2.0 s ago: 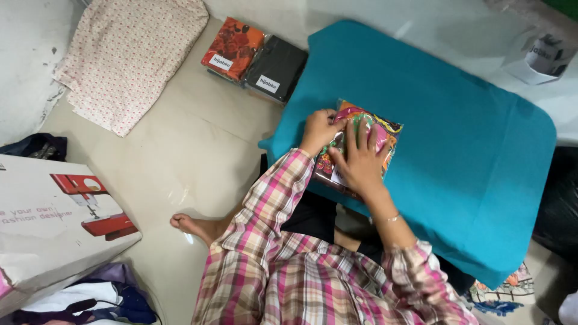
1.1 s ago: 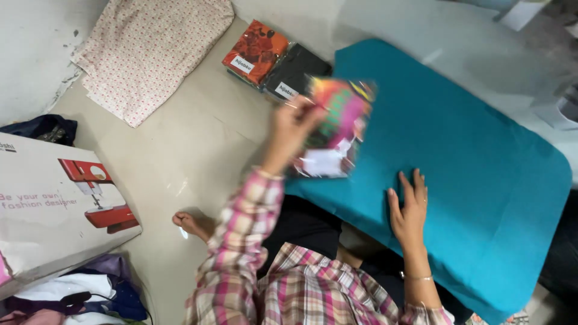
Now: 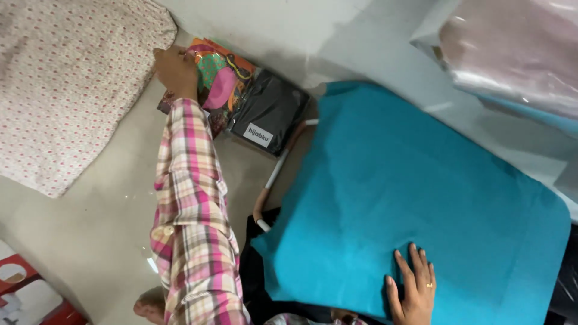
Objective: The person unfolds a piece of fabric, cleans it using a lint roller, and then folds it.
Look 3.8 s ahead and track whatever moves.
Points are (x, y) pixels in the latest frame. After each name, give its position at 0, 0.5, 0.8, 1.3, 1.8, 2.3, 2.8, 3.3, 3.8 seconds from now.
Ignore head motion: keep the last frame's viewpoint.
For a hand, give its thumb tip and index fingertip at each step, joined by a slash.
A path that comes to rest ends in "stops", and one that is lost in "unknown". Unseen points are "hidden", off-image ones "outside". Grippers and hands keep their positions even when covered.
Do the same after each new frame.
colorful patterned hijab in plastic packet: (211, 88) (207, 68) (205, 62) (323, 270) stops
left hand: (190, 55)/(185, 55) (197, 48)/(199, 54) (202, 40)/(202, 48) (227, 109)/(209, 101) (331, 252)/(344, 239) outside outside outside outside
right hand: (385, 278)/(398, 255) (386, 287)/(399, 264) (386, 285)/(400, 265) (393, 298)/(408, 276) outside outside outside outside outside

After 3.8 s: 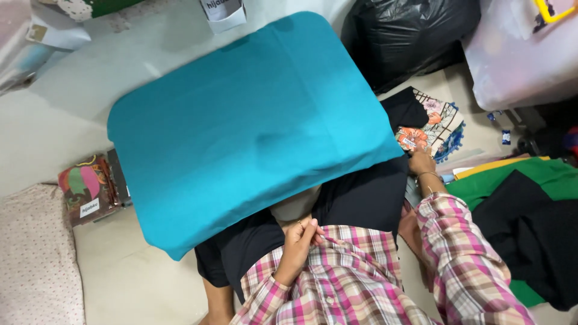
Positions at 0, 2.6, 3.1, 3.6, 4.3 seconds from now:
black and cream floral scarf: (420, 122) (354, 184) (351, 187) (255, 177) (238, 189)
left hand: (313, 222)/(321, 234) (255, 204)/(248, 199) (154, 241)/(150, 240) (76, 154)/(72, 147) (114, 173)/(112, 163)

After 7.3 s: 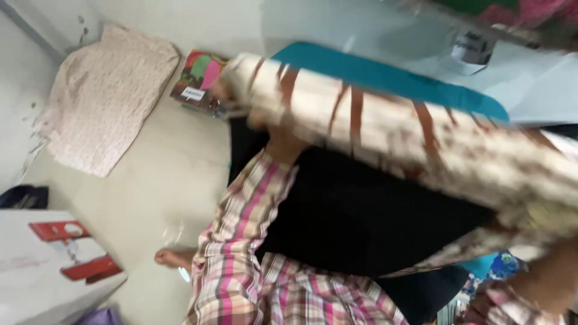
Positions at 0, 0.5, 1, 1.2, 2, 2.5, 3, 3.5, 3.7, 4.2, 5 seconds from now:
black and cream floral scarf: (379, 172) (368, 145) (370, 155) (371, 151) (366, 158) (367, 179) (370, 146) stops
gray-handled lint roller: outside outside outside outside outside outside outside outside outside outside (358, 124)
left hand: (314, 87)/(299, 79) (315, 78)/(305, 50) (314, 90)/(303, 67) (281, 127)/(276, 106) (236, 193)/(238, 203) (241, 207)/(240, 212) (364, 147)/(367, 124) (317, 87)/(313, 64) (319, 81)/(311, 60) (320, 82)/(311, 62) (296, 90)/(292, 76)

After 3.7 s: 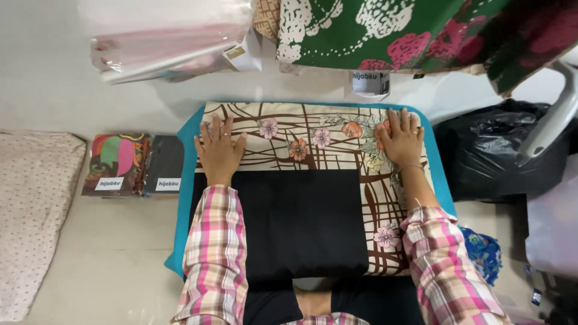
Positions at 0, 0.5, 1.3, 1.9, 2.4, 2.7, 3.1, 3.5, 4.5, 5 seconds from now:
gray-handled lint roller: (562, 107) (562, 107) (303, 182) (227, 120) (247, 141) (253, 157) (287, 120) (303, 168) (370, 129) (406, 122)
left hand: (245, 135)/(230, 116) (246, 136)/(231, 117) (223, 154)/(215, 139) (201, 158)/(192, 140) (204, 158)/(202, 137) (204, 160)/(205, 138) (239, 161)/(227, 143) stops
right hand: (378, 128)/(389, 110) (501, 144)/(492, 146) (330, 216)/(327, 193) (237, 141)/(233, 122) (256, 168)/(253, 142) (261, 180)/(259, 157) (291, 145)/(294, 124) (306, 196)/(311, 169) (367, 153)/(376, 134) (401, 145)/(413, 129)

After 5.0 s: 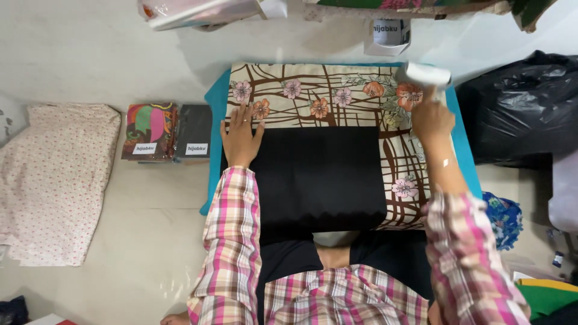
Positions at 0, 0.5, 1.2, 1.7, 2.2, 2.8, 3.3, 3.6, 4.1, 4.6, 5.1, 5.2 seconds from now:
gray-handled lint roller: (428, 84) (429, 131) (449, 156) (351, 135) (242, 143) (361, 165) (261, 90) (272, 106) (241, 87) (282, 118) (309, 133) (323, 115)
left hand: (263, 122)/(251, 106) (263, 125)/(251, 109) (245, 143)/(229, 121) (222, 166)/(216, 161) (224, 164)/(215, 159) (223, 164)/(213, 159) (224, 165)/(213, 161) (223, 165)/(214, 160) (223, 165)/(221, 167) stops
right hand: (423, 106)/(436, 90) (424, 154)/(437, 135) (476, 184)/(470, 157) (380, 145)/(366, 127) (274, 145)/(254, 138) (389, 185)/(372, 163) (277, 105)/(269, 89) (280, 119)/(279, 107) (250, 103)/(248, 86) (292, 133)/(290, 119) (317, 151)/(319, 133) (330, 132)/(333, 118)

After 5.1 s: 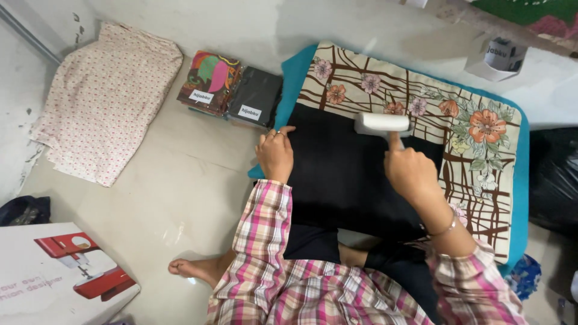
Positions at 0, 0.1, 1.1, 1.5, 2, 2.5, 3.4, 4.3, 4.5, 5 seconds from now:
gray-handled lint roller: (388, 132) (408, 118) (485, 122) (510, 152) (516, 198) (448, 181) (418, 192) (386, 207) (445, 219) (499, 129)
left hand: (288, 137)/(289, 140) (289, 137)/(290, 140) (283, 137)/(293, 133) (283, 138)/(293, 131) (280, 138)/(287, 131) (277, 164)/(275, 152) (276, 163)/(266, 157) (339, 165)/(327, 139) (343, 168)/(331, 141) (338, 169)/(329, 140)
right hand: (392, 153)/(398, 135) (410, 138)/(417, 124) (478, 140)/(488, 131) (508, 167)/(522, 157) (518, 227)/(525, 205) (486, 208)/(469, 184) (451, 211)/(429, 194) (417, 236)/(398, 214) (465, 256)/(456, 225) (495, 150)/(501, 134)

